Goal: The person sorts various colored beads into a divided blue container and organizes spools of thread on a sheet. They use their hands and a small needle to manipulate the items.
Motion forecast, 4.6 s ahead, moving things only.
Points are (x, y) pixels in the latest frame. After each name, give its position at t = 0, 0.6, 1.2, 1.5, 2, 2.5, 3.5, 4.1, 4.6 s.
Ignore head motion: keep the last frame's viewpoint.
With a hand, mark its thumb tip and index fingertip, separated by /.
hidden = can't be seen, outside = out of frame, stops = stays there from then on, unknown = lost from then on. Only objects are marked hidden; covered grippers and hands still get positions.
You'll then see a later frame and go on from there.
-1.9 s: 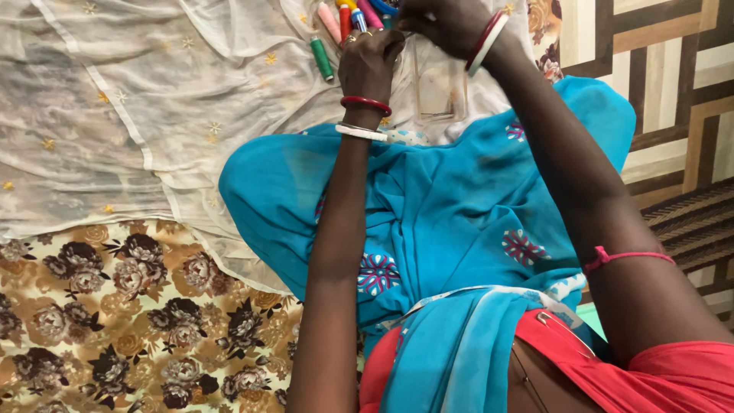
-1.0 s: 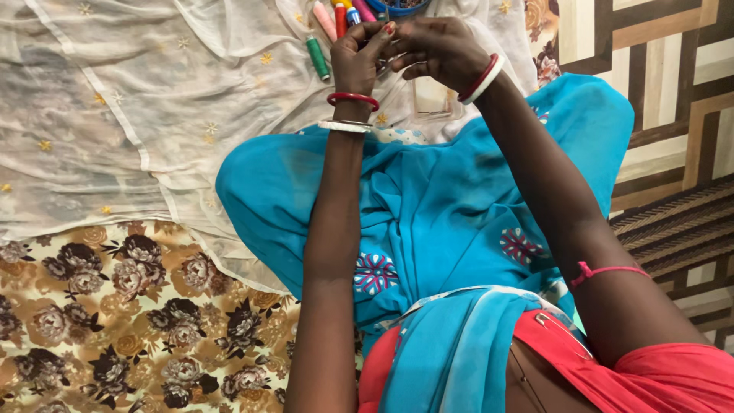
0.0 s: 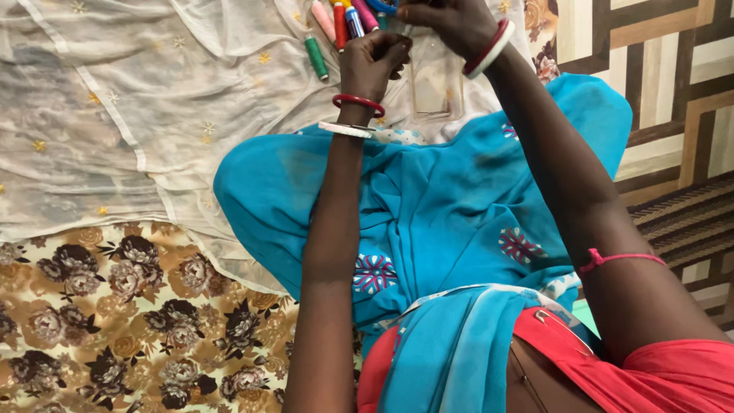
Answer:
left hand: (405, 41)/(407, 40) (406, 43)/(402, 46) (400, 43)/(401, 34) (400, 47)/(395, 39) (404, 40)/(406, 32) (395, 36)/(394, 35) (401, 34)/(417, 34) (401, 35)/(415, 33) (406, 34)/(415, 28)
right hand: (406, 17)/(402, 12) (409, 30)/(408, 24) (423, 30)/(413, 18) (403, 36)/(405, 28) (417, 30)/(413, 32) (400, 41)/(411, 34) (431, 18)/(419, 20) (425, 15)/(411, 23) (429, 14)/(423, 13)

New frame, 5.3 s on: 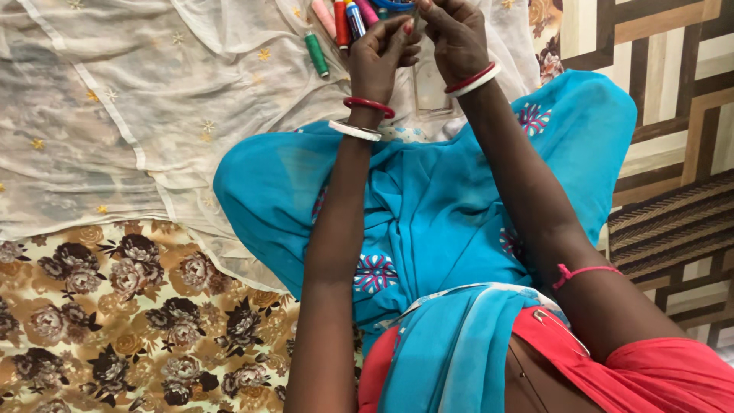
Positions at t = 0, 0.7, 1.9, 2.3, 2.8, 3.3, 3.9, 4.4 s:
blue patterned tube: (356, 21) hidden (355, 22) (310, 25) (302, 37) stops
orange-red thread spool: (342, 24) (342, 24) (342, 24) (342, 24) (311, 29) (314, 36) stops
navy thread spool: hidden hidden hidden (357, 41) (321, 34) hidden hidden (322, 66)
golden tan thread spool: hidden hidden (367, 62) (367, 62) (367, 62) (362, 47) (357, 28) hidden
small sewing needle: (416, 15) (417, 17) (415, 29) (412, 31) (410, 34) (407, 36) (423, 24) (439, 22)
left hand: (407, 29)/(413, 20) (314, 21)/outside (363, 27)/(337, 27) (317, 21)/(304, 20) (325, 40)/(296, 36) (365, 29)/(339, 30) (353, 36)/(350, 13) (357, 39)/(364, 27)
right hand: (428, 4)/(422, 8) (426, 19)/(420, 17) (430, 20)/(429, 15) (423, 25)/(423, 18) (417, 26)/(419, 21) (417, 29)/(419, 24) (436, 17)/(438, 13) (454, 10)/(454, 9)

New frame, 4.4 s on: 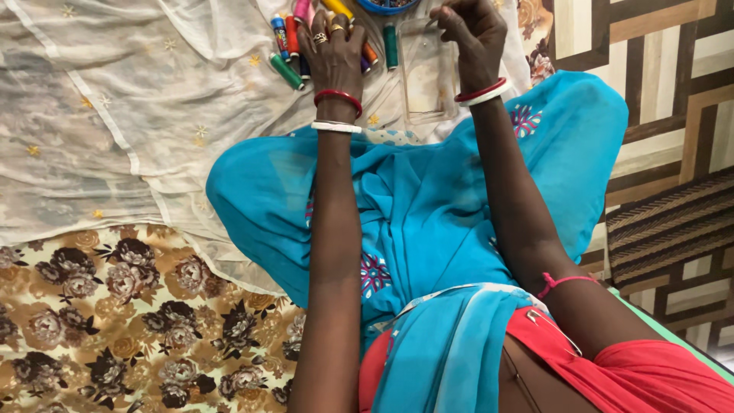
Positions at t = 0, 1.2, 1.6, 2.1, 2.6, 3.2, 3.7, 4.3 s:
thin white needle tube: hidden hidden (410, 48) (414, 35) (413, 35) (414, 34) (419, 32) (419, 28)
small sewing needle: (431, 22) (452, 14) (486, 2) (458, 38) (447, 42) (452, 38) (461, 34) (446, 34)
left hand: (351, 40)/(357, 28) (419, 81)/(418, 80) (419, 54)/(422, 28) (409, 32)/(405, 8) (399, 29)/(397, 11) (400, 30)/(392, 15) stops
right hand: (446, 10)/(446, 9) (470, 6)/(469, 6) outside (472, 30)/(470, 23) (461, 41)/(466, 33) (456, 38)/(467, 37) (464, 36)/(478, 26) (457, 40)/(455, 29)

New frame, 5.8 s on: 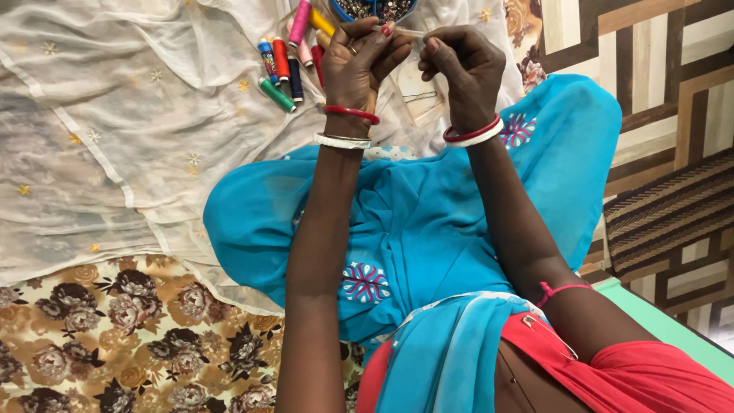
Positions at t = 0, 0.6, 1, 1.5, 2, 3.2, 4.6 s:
thin white needle tube: (401, 31) (402, 31) (402, 33) (401, 33) (397, 33) (394, 40) (407, 49)
left hand: (380, 32)/(372, 20) (381, 33)/(374, 19) (381, 33)/(374, 20) (382, 33)/(373, 21) (380, 30)/(366, 20) (374, 26)/(367, 18) (400, 49)/(406, 31)
right hand: (434, 42)/(430, 40) (431, 41)/(434, 39) (435, 40)/(437, 40) (430, 42)/(435, 41) (424, 45)/(422, 37) (415, 61)/(410, 49) (440, 50)/(433, 39)

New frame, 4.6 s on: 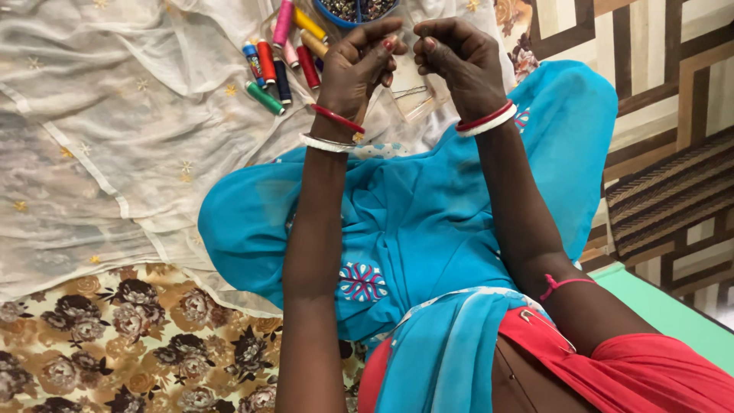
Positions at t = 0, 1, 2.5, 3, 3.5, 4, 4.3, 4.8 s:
thin white needle tube: (396, 42) hidden (394, 52) (390, 54) (385, 57) (381, 59) (396, 45) (390, 38)
left hand: (389, 43)/(395, 23) (396, 57)/(400, 49) (388, 50)/(392, 42) (395, 56)/(396, 51) (396, 57)/(396, 52) (403, 53)/(392, 51) (378, 36)/(386, 29) (370, 32)/(370, 17)
right hand: (429, 43)/(421, 31) (421, 53)/(414, 47) (419, 56)/(411, 49) (413, 59)/(409, 50) (413, 61)/(408, 50) (411, 59)/(410, 50) (422, 48)/(422, 38) (416, 49)/(415, 39)

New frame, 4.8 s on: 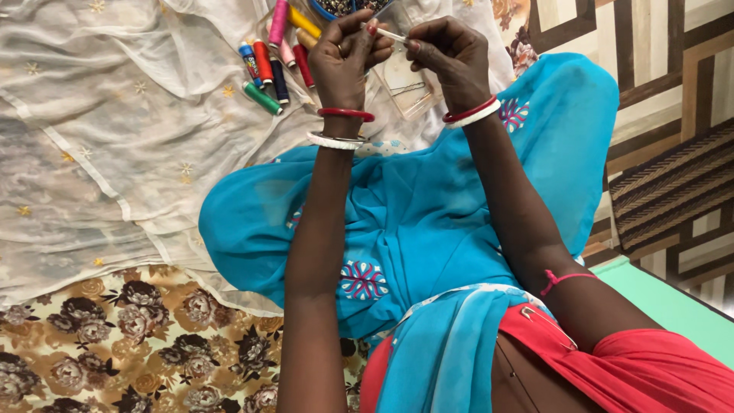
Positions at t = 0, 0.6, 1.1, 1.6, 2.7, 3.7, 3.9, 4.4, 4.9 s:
thin white needle tube: (388, 33) (384, 34) (389, 36) (385, 34) (359, 54) (393, 42) (392, 40) (385, 42) (378, 43)
left hand: (368, 27)/(367, 13) (361, 25)/(359, 15) (368, 27)/(367, 18) (361, 25)/(361, 20) (341, 24)/(355, 19) (384, 25)/(390, 25) (380, 22)/(386, 20) (378, 14)/(382, 6) (369, 15)/outside
right hand: (415, 44)/(413, 34) (412, 46)/(408, 34) (417, 44)/(410, 31) (435, 39)/(431, 31) (383, 27)/(382, 16) (418, 20)/(382, 1) (418, 21)/(387, 1) (394, 27)/(399, 20) (395, 46)/(399, 38)

